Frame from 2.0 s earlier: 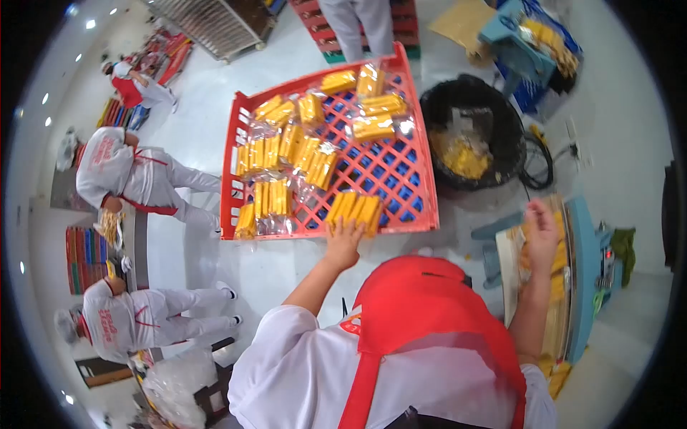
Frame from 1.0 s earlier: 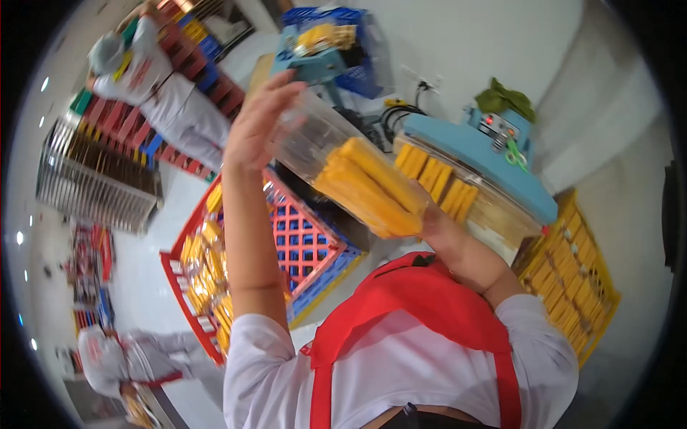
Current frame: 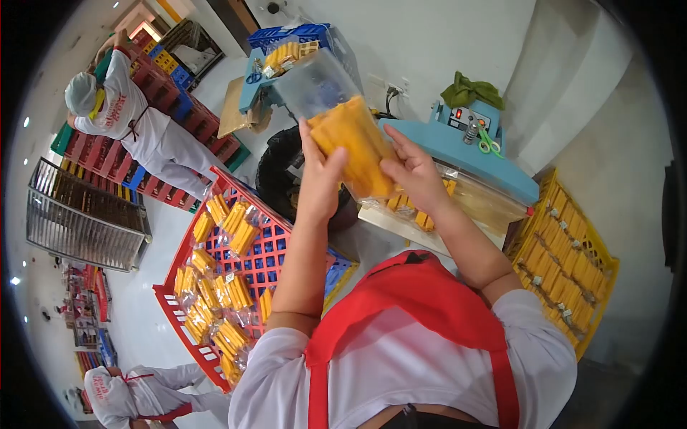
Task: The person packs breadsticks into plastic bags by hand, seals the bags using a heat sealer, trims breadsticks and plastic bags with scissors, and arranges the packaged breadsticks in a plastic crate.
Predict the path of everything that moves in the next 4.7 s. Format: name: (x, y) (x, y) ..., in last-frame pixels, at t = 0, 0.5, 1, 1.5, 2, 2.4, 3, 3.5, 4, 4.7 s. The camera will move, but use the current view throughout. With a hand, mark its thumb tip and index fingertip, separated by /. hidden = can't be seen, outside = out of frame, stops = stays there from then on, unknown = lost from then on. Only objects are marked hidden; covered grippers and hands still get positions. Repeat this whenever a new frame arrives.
clear plastic bag of breadsticks: (347, 142) (385, 135) (392, 140) (413, 132) (502, 229) (490, 226) (484, 235) (483, 237) (481, 239) (479, 231)
left hand: (336, 143)/(309, 119) (347, 152)/(361, 119) (360, 169)/(373, 130) (419, 179)/(377, 127) (486, 231)/(514, 201) (484, 218)/(502, 196) (483, 226)/(492, 199) (486, 228)/(508, 210) (485, 234)/(506, 217) (474, 219)/(498, 207)
right hand: (386, 158)/(381, 131) (417, 135)/(382, 132) (423, 139)/(385, 132) (439, 144)/(409, 133) (554, 230)/(548, 224) (525, 268)/(524, 257) (509, 259)/(506, 259) (511, 257)/(509, 257) (508, 259)/(508, 257) (507, 257)/(505, 251)

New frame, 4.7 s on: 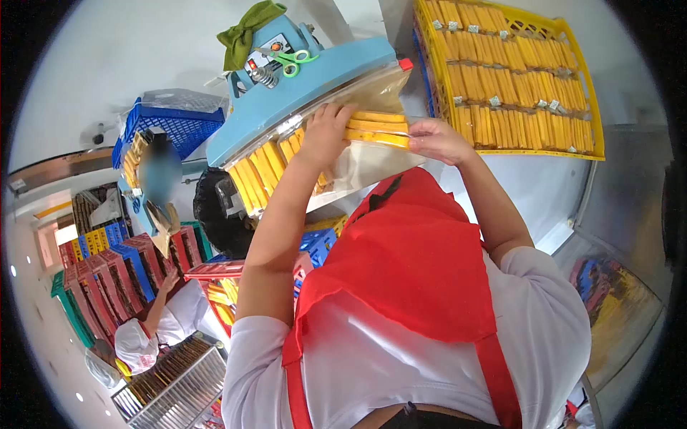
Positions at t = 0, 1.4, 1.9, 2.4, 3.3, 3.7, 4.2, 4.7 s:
single yellow breadstick: (378, 138) (504, 117) (218, 162) (177, 250) (176, 276) (180, 281) stops
green-handled scissors: (290, 60) (290, 60) (290, 60) (294, 56) (197, 207) (190, 274) stops
left hand: (346, 142)/(355, 108) (337, 131)/(341, 103) (232, 168)/(230, 150) (189, 254)/(187, 242) (182, 287)/(181, 267) (186, 287)/(184, 276) stops
right hand: (414, 143)/(409, 137) (532, 138)/(522, 126) (258, 135)/(251, 122) (286, 62)/(278, 55) (206, 215)/(186, 193) (211, 277)/(193, 263) stops

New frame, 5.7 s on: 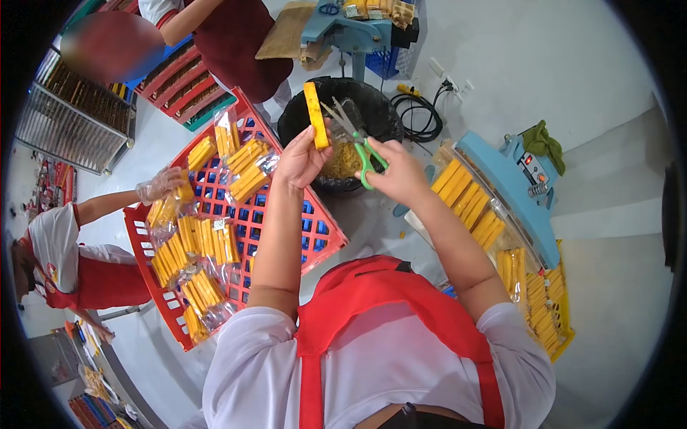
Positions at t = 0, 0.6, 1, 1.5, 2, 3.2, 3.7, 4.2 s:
single yellow breadstick: (316, 116) (317, 111) (309, 107) (308, 107) (314, 110) (310, 124) (302, 127) (304, 130)
green-handled scissors: (359, 139) (349, 150) (348, 127) (335, 131) (347, 125) (350, 128) (353, 133) (359, 129)
left hand: (311, 127)/(328, 121) (316, 122)/(328, 118) (302, 114)/(319, 109) (302, 116)/(318, 111) (309, 121)/(323, 116) (302, 134)/(320, 130) (294, 138)/(314, 132) (296, 141)/(315, 136)
right hand: (363, 173)/(373, 138) (354, 182)/(362, 150) (353, 159)/(359, 131) (340, 163)/(347, 134) (354, 158)/(360, 128) (361, 162)/(364, 130) (367, 171)/(375, 134) (363, 176)/(371, 138)

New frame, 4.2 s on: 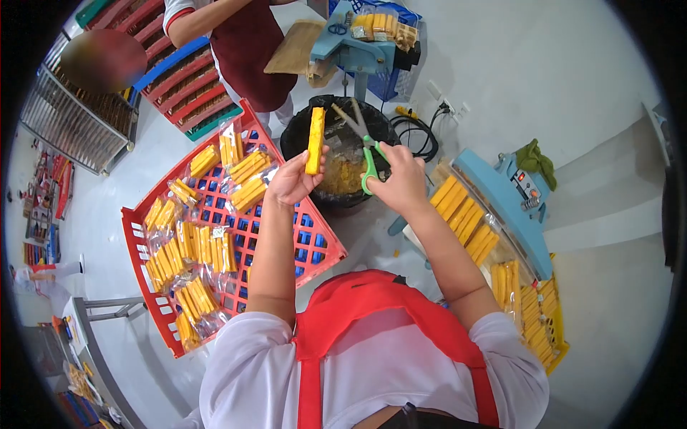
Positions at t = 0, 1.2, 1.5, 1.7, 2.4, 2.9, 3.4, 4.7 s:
single yellow breadstick: (315, 140) (299, 136) (307, 139) (309, 142) (327, 146) (355, 149) (372, 153) (505, 187)
green-handled scissors: (367, 142) (352, 143) (373, 120) (355, 152) (380, 155) (404, 168) (483, 182) (543, 201)
left hand: (306, 151)/(324, 147) (286, 152)/(309, 141) (292, 153)/(316, 144) (294, 154)/(318, 147) (319, 158)/(336, 154) (347, 161)/(362, 156) (366, 168)/(362, 162) (489, 199)/(498, 167)
right hand: (369, 186)/(377, 151) (361, 177)/(369, 142) (371, 160)/(385, 126) (372, 184)/(374, 147) (394, 188)/(399, 154) (413, 203)/(417, 171) (482, 202)/(495, 177) (539, 213)/(537, 212)

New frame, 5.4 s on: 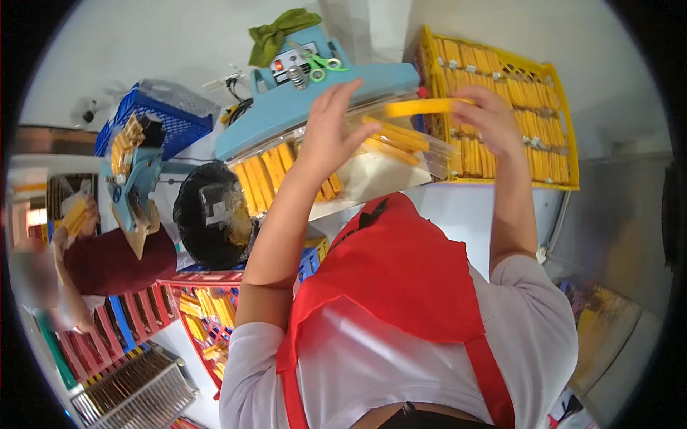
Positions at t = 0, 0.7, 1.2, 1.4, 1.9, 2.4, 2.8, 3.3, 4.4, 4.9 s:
clear plastic bag of breadsticks: (395, 142) (387, 144) (387, 148) (393, 146) (401, 151) (373, 109) (301, 109) (242, 122) (272, 131) (321, 102)
single yellow breadstick: (427, 107) (434, 166) (428, 176) (436, 175) (401, 159) hidden hidden hidden hidden hidden
left hand: (364, 119)/(352, 88) (359, 127)/(352, 115) (361, 126)/(356, 120) (363, 127)/(358, 122) (386, 138)/(371, 126) (390, 132)/(340, 82) (291, 113)/(243, 76) (223, 127)/(194, 106) (244, 120)/(277, 96) (300, 90)/(329, 75)
right hand: (455, 107)/(452, 103) (464, 169)/(451, 160) (461, 186)/(448, 173) (464, 188)/(452, 175) (424, 172)/(416, 162) (472, 36)/(451, 50) (361, 93)/(321, 112) (312, 104)/(286, 93) (254, 74)/(259, 85) (320, 52)/(318, 66)

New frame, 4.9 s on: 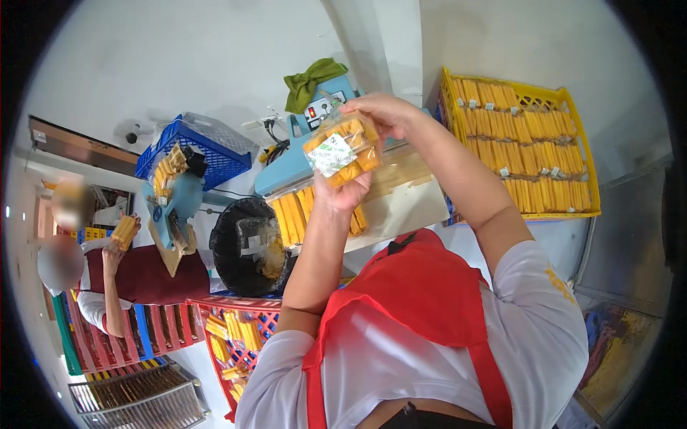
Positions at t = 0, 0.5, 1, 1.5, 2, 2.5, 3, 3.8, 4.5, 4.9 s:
clear plastic bag of breadsticks: (343, 148) (384, 168) (396, 182) (397, 192) (406, 209) (405, 207) (409, 210) (409, 209) (406, 207) (408, 200)
left hand: (327, 137)/(350, 125) (382, 181)/(370, 148) (378, 191)/(377, 180) (373, 195)/(377, 191) (389, 173)/(390, 163) (390, 177)/(386, 177) (396, 182)/(402, 177) (409, 180)/(413, 173) (398, 177)/(402, 169) (391, 173)/(391, 169)
right hand: (340, 106)/(341, 117) (401, 165)/(384, 140) (415, 178)/(407, 158) (417, 191)/(414, 187) (416, 176)/(416, 177) (415, 177)/(416, 176) (421, 176)/(427, 175) (420, 184)/(416, 182) (410, 178)/(406, 180) (408, 162)/(408, 165)

